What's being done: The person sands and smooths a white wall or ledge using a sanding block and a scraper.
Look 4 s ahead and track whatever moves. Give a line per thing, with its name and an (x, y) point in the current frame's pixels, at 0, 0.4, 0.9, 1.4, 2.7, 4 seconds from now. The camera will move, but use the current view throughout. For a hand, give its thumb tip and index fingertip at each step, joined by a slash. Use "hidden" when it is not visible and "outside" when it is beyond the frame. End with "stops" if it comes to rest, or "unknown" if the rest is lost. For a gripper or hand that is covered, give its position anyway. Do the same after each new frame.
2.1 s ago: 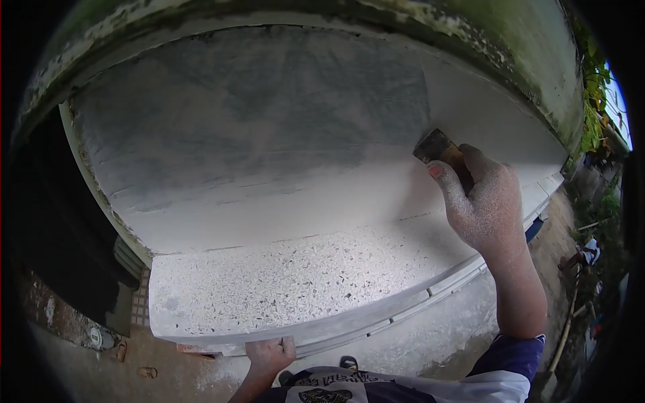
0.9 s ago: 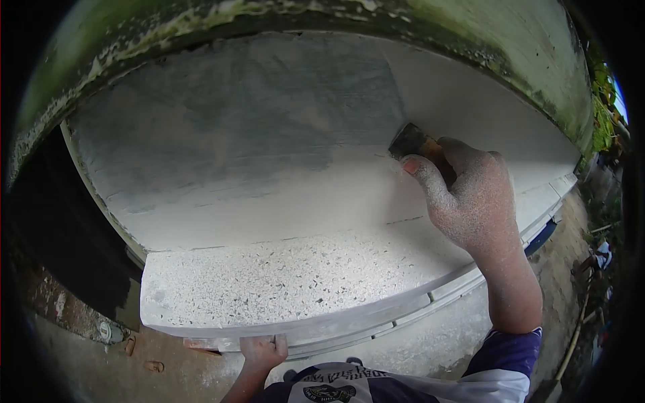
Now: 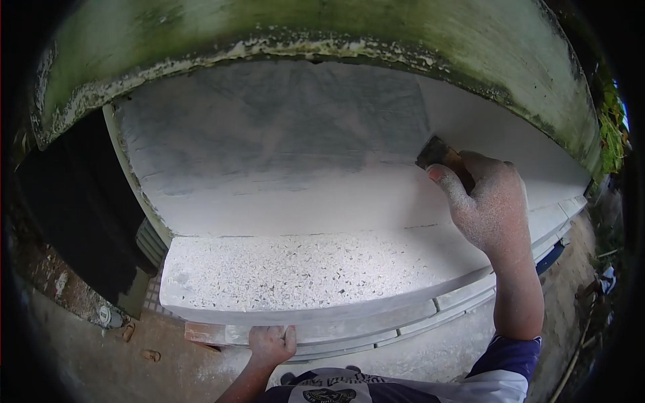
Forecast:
rusty metal scraper: (443, 159) (426, 154) (376, 162) (427, 161) (426, 161) (376, 339)
folded piece of sandpaper: hidden hidden hidden hidden (289, 324) (331, 345)
left hand: (290, 325)/(283, 329) (291, 327)/(285, 329) (291, 328)/(285, 329) (291, 326)/(285, 324) (291, 329)/(289, 322) (332, 360)/(333, 339)
right hand: (433, 166)/(452, 178) (421, 162)/(443, 178) (378, 176)/(406, 184) (413, 169)/(439, 185) (414, 170)/(437, 187) (372, 342)/(370, 337)

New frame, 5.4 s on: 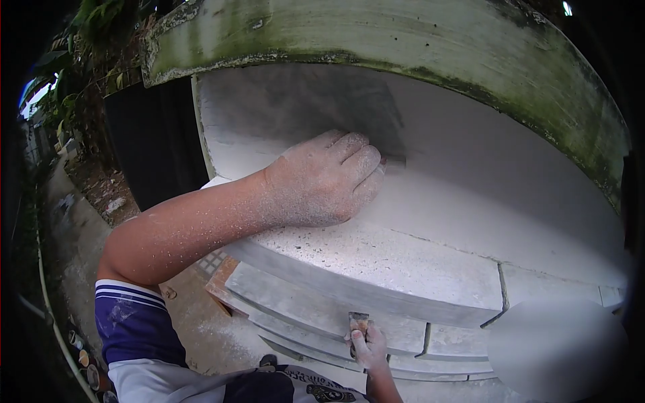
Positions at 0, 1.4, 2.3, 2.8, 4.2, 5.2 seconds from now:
folded piece of sandpaper: (391, 159) (378, 85) (388, 129) (395, 146) (391, 103) (368, 102)
left hand: (352, 186)/(364, 170) (343, 126)/(354, 99) (345, 165)/(354, 147) (352, 172)/(376, 153) (346, 137)/(357, 117) (327, 130)/(345, 108)

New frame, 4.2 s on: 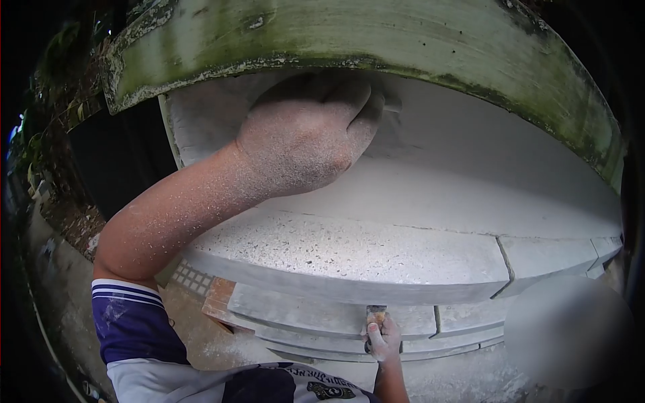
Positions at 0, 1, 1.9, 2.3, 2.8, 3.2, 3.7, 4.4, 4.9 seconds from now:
folded piece of sandpaper: (389, 103) (365, 103) (255, 98) (333, 149) (205, 118) (194, 115) (345, 127) (397, 168) (304, 80)
left hand: (346, 142)/(356, 120) (324, 136)/(342, 112) (232, 140)/(243, 107) (306, 202)/(309, 181) (197, 152)/(200, 131) (183, 135)/(183, 125) (311, 165)/(322, 138) (361, 194)/(371, 182) (293, 118)/(297, 96)

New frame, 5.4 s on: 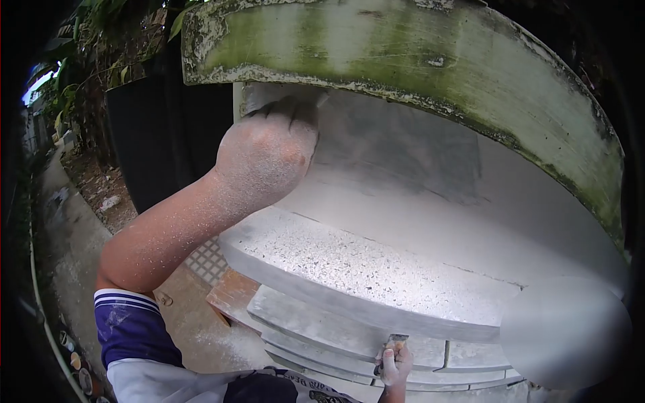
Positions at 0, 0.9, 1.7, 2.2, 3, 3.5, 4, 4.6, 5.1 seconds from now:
rusty metal scraper: (395, 347) (393, 349) (391, 347) (368, 352) (359, 356) (371, 367) (329, 337) (379, 185) (393, 182)
folded piece of sandpaper: (319, 100) (320, 116) (291, 132) (262, 258) (356, 345) (373, 346) (405, 349) stops
left hand: (301, 128)/(310, 106) (303, 140)/(322, 116) (276, 162)/(283, 147) (256, 266)/(254, 249) (345, 370)/(362, 340) (352, 372)/(374, 343) (292, 348)/(328, 323) (332, 201)/(388, 187) (333, 198)/(391, 186)
right hand: (388, 348)/(386, 349) (386, 350)/(384, 351) (386, 350)/(382, 348) (367, 355)/(359, 353) (366, 367)/(369, 358) (381, 357)/(385, 348) (408, 349)/(403, 342) (409, 346)/(405, 345) (405, 344)/(402, 344)

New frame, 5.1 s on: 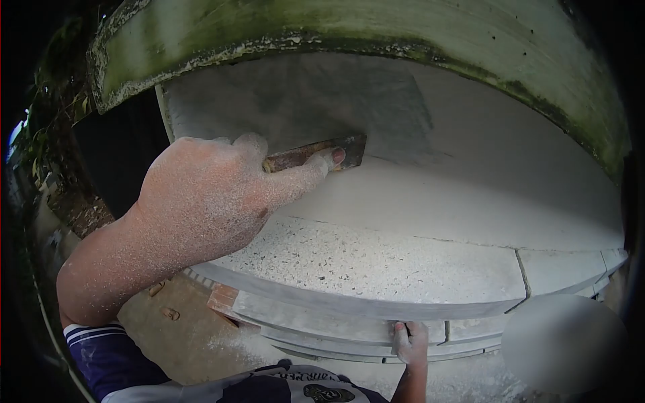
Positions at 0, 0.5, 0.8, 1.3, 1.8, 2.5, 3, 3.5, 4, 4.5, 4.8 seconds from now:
rusty metal scraper: (321, 154) (309, 153) (300, 156) (331, 155) (302, 159) (331, 150) (308, 159) (296, 149) (336, 152) (341, 152) (364, 153)
folded piece of sandpaper: (394, 328) hidden hidden hidden (393, 324) (395, 321) (404, 324) (408, 321) (404, 323) stops
left hand: (256, 186)/(319, 160) (259, 188)/(310, 160) (258, 190)/(309, 164) (274, 191)/(325, 164) (256, 194)/(307, 168) (277, 187)/(327, 157) (264, 195)/(313, 167) (253, 189)/(299, 156) (285, 194)/(336, 164) (284, 196)/(343, 163) (308, 194)/(363, 165)
right hand: (397, 324)/(394, 323) (399, 322)/(396, 324) (398, 321)/(395, 325) (398, 320)/(396, 320) (395, 323)/(394, 324) (398, 324)/(393, 320) (407, 330)/(406, 320) (410, 327)/(409, 318) (409, 327)/(407, 323) stops

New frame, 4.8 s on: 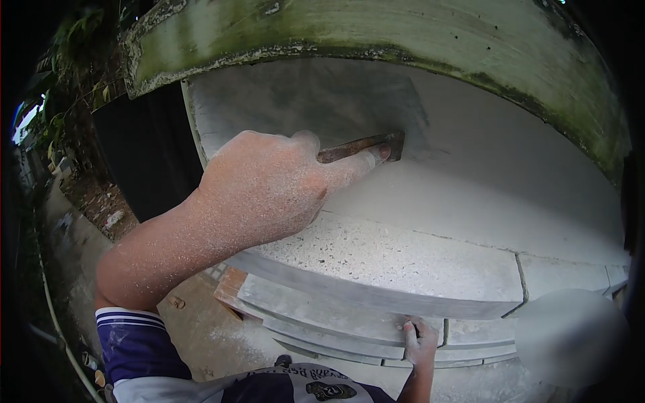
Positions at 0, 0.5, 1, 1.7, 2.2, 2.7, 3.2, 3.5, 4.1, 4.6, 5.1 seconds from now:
rusty metal scraper: (366, 147) (377, 143) (351, 155) (340, 148) (368, 157) (345, 156) (321, 152) (328, 157) (373, 154) (354, 156) (323, 150)
left hand: (314, 181)/(365, 158) (318, 178)/(373, 153) (305, 184)/(356, 157) (285, 174)/(339, 153) (304, 178)/(366, 165) (293, 181)/(350, 159) (279, 185)/(334, 154) (281, 188)/(334, 162) (318, 183)/(375, 159) (292, 180)/(354, 159) (277, 181)/(336, 157)

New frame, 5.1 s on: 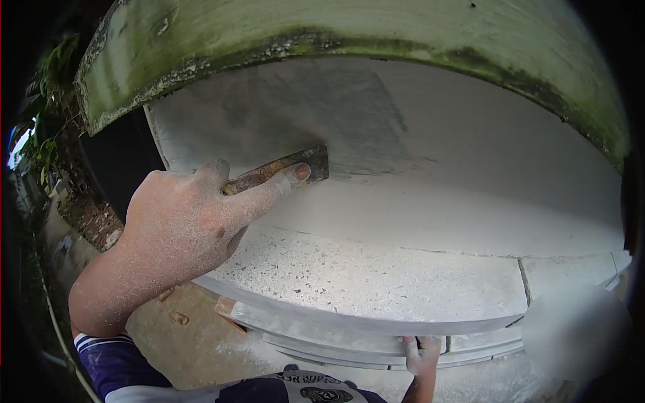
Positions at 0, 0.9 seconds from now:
rusty metal scraper: (284, 169) (308, 177)
left hand: (239, 207)/(299, 176) (260, 213)/(305, 187)

